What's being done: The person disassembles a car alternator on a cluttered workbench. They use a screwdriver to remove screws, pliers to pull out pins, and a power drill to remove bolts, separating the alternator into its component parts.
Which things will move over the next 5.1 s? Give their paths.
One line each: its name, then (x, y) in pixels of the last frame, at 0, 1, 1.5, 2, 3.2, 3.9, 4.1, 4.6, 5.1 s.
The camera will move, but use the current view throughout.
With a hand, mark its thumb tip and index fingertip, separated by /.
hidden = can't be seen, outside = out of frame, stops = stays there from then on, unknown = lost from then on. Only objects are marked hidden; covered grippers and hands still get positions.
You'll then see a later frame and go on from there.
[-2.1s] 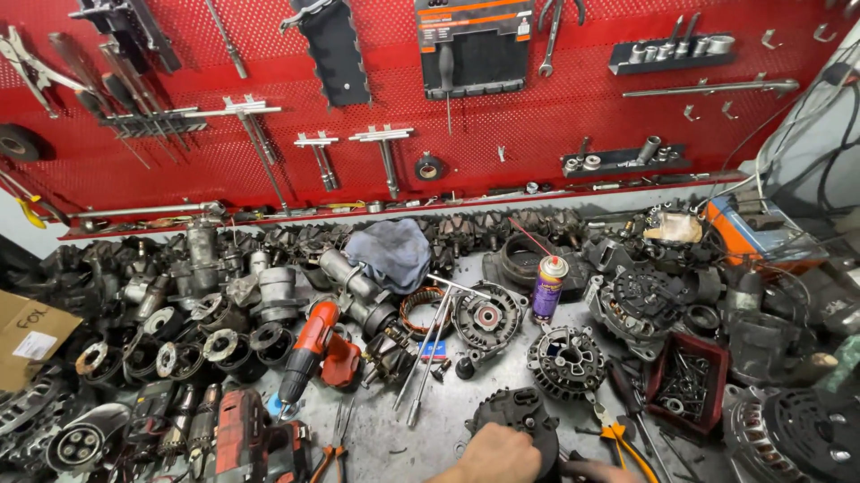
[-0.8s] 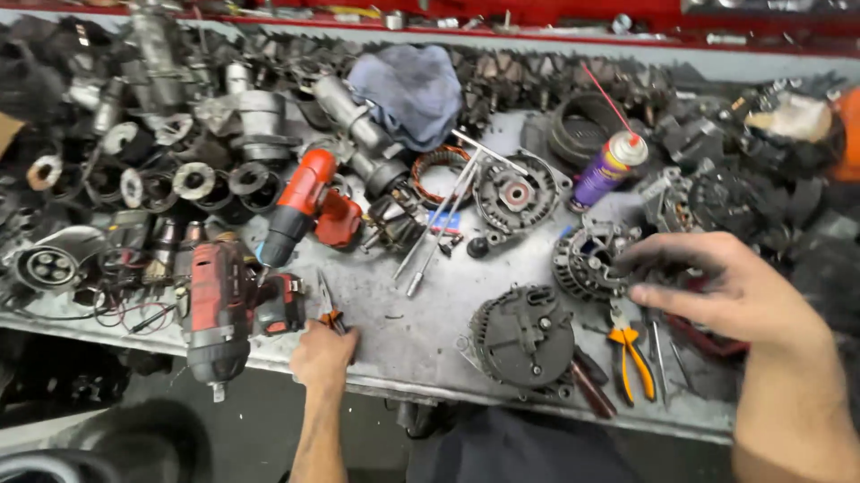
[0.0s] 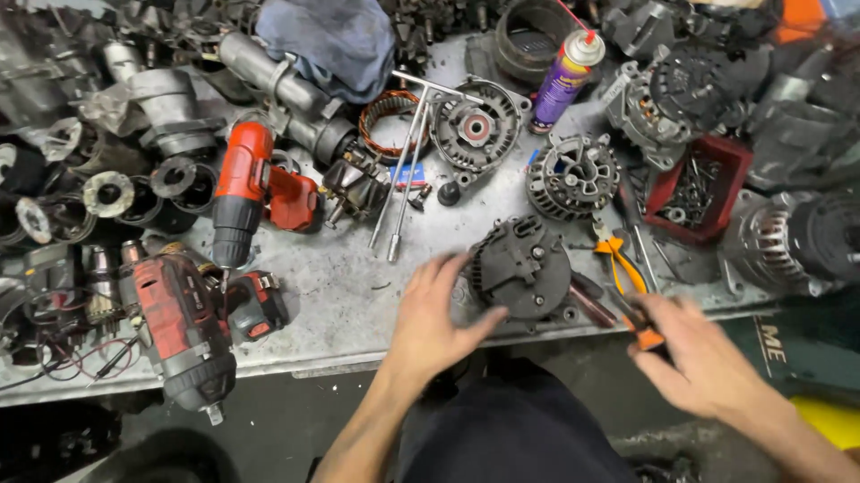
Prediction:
alternator with black rear cover: (521, 271) (520, 267) (514, 266) (516, 264) (514, 267) (538, 264) stops
needle-nose pliers with orange and black handles: (645, 333) (639, 305) (619, 279) (641, 323) (624, 316) (655, 330) (648, 323) (646, 296) (644, 308)
left hand: (501, 317)/(467, 254) (528, 324)/(484, 241) (533, 324)/(484, 245) (530, 327)/(485, 243) (544, 324)/(484, 255) (553, 323)/(512, 241) (559, 312)/(509, 239) (557, 313)/(521, 218) (554, 315)/(532, 230)
right hand: (637, 355)/(637, 299) (655, 324)/(655, 281) (609, 312)/(584, 244) (647, 353)/(664, 344) (637, 335)/(669, 328) (666, 348)/(667, 342) (654, 330)/(662, 351) (662, 301)/(670, 315) (651, 314)/(655, 341)

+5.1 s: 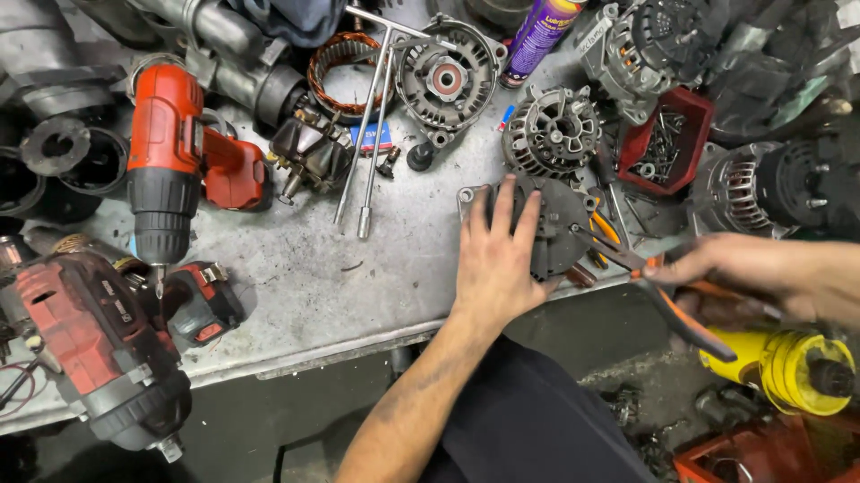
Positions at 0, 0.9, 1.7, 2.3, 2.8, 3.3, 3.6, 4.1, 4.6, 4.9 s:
needle-nose pliers with orange and black handles: (645, 268) (635, 282) (643, 253) (644, 269) (620, 267) (646, 249) (651, 241) (628, 226) (604, 211) (599, 210)
left hand: (555, 284)/(531, 194) (552, 286)/(530, 194) (567, 288)/(525, 203) (559, 290)/(526, 201) (562, 287)/(523, 200) (556, 290)/(524, 202) (552, 280)/(543, 195) (570, 260)/(563, 258) (541, 272)/(538, 267) (550, 272)/(544, 265)
right hand: (651, 273)/(656, 301) (642, 288)/(628, 294) (648, 248)/(694, 287) (654, 278)/(637, 261) (623, 269)/(604, 282) (647, 255)/(635, 261) (657, 243)/(653, 235) (618, 240)/(629, 231) (597, 222)/(611, 207) (597, 221)/(605, 195)

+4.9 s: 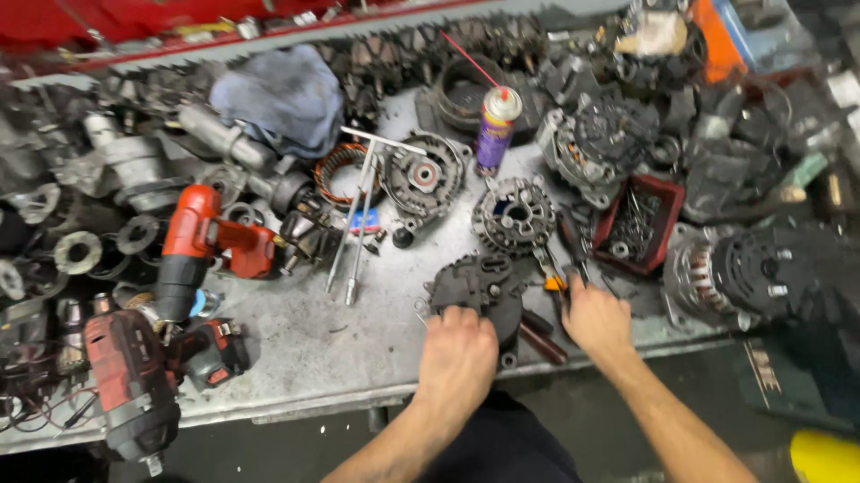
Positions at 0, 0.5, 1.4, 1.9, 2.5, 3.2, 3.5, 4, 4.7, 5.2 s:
needle-nose pliers with orange and black handles: (562, 288) (541, 296) stops
left hand: (479, 347)/(476, 339) (481, 340)/(475, 331) (491, 357)/(483, 356) (471, 348)/(469, 344) (448, 330)/(438, 323) (475, 361)/(460, 264) (476, 361)/(457, 265) (476, 362)/(456, 267) (468, 367)/(457, 265) (462, 365)/(459, 264)
right hand: (563, 298)/(573, 273) (548, 297)/(568, 272) (508, 218)/(517, 200) (583, 362)/(593, 355) (533, 308)/(535, 313) (536, 375)/(547, 352) (524, 377)/(539, 359) (517, 359)/(546, 363) (519, 350)/(543, 363) (545, 368)/(531, 339)

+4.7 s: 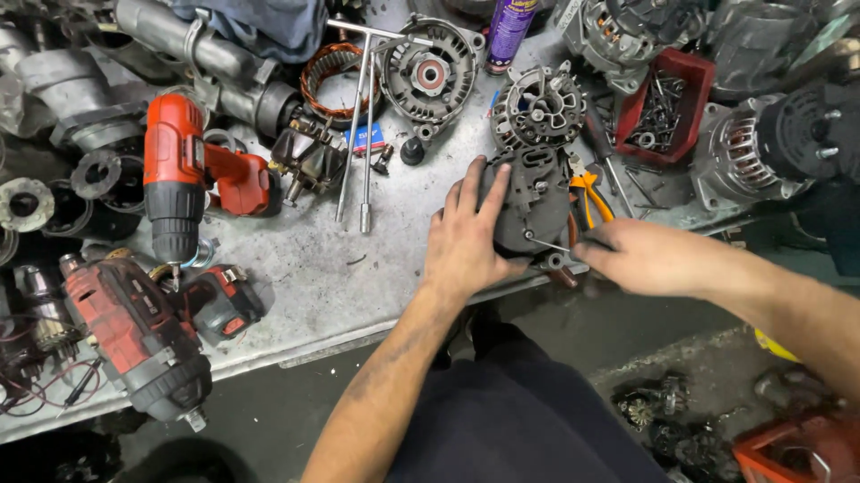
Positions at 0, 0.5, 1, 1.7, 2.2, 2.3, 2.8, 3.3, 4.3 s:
small silver ring wrench: (552, 244) (550, 243) (615, 199) hidden hidden hidden hidden hidden hidden
T-handle socket wrench: (370, 140) (370, 140) (370, 140) (370, 140) (370, 140) (370, 140) (380, 116) (379, 72) (673, 182)
left hand: (519, 276)/(503, 163) (513, 274)/(507, 161) (483, 266)/(519, 157) (536, 262)/(490, 168) (311, 186)/(301, 199) (309, 188)/(313, 210) (394, 186)/(379, 187) (395, 113)/(409, 129) (561, 227)/(560, 193)
right hand: (577, 248)/(600, 259) (616, 260)/(593, 234) (628, 231)/(634, 195) (597, 197)/(619, 169) (617, 226)/(620, 213) (623, 232)/(624, 223) (605, 274)/(605, 263) (595, 278)/(592, 265) (720, 54)/outside

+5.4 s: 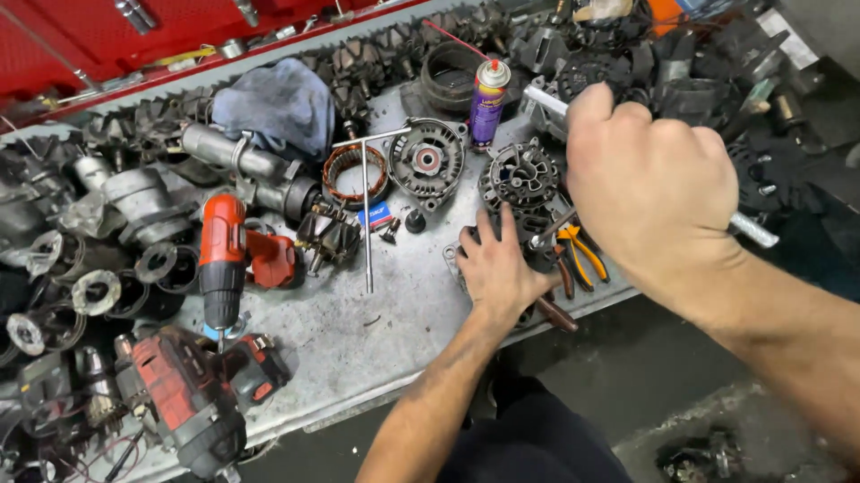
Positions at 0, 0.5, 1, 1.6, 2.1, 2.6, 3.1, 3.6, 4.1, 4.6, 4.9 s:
T-handle socket wrench: (585, 208) (588, 194) (574, 182) (606, 170) (590, 193) (585, 198) (585, 202) (587, 200) (597, 196) (609, 211) (600, 187)
left hand: (560, 281)/(502, 206) (557, 287)/(506, 201) (555, 277)/(504, 204) (562, 278)/(509, 211) (563, 274)/(509, 202) (548, 287)/(531, 211) (555, 299)/(534, 205) (553, 288)/(516, 205) (548, 290)/(519, 204) (561, 316)/(547, 223) (546, 304)/(541, 210)
right hand: (605, 130)/(608, 143) (575, 126)/(590, 74) (611, 103)/(606, 122) (601, 105)/(595, 132) (609, 123)/(612, 146) (545, 159)/(557, 156) (602, 141)/(626, 112) (590, 149)/(625, 162) (597, 138)/(638, 151) (607, 175)/(620, 196) (601, 170)/(631, 162)

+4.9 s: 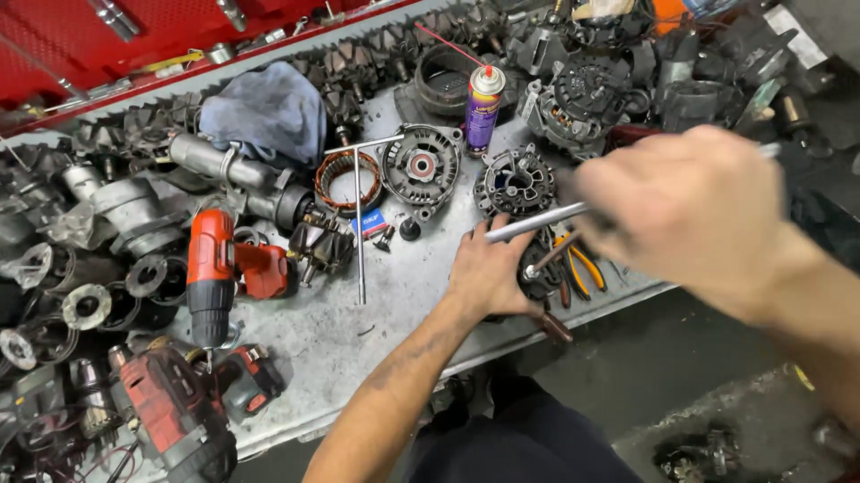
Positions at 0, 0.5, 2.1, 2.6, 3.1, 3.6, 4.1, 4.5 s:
alternator with black rear cover: (505, 275) (523, 262) (504, 265) stops
T-handle socket wrench: (580, 231) (608, 152) (579, 187) stops
chrome socket: hidden hidden outside outside (525, 164) (432, 384) (385, 454) (400, 440)
red and black cordless impact wrench: (175, 413) (175, 413) (175, 413) (175, 413) (175, 413) (182, 412) outside outside
right hand: (587, 201)/(618, 196) (682, 175)/(679, 202) outside outside (533, 150)/(512, 154) (445, 384)/(439, 397) (394, 457)/(376, 433) (402, 445)/(389, 431)

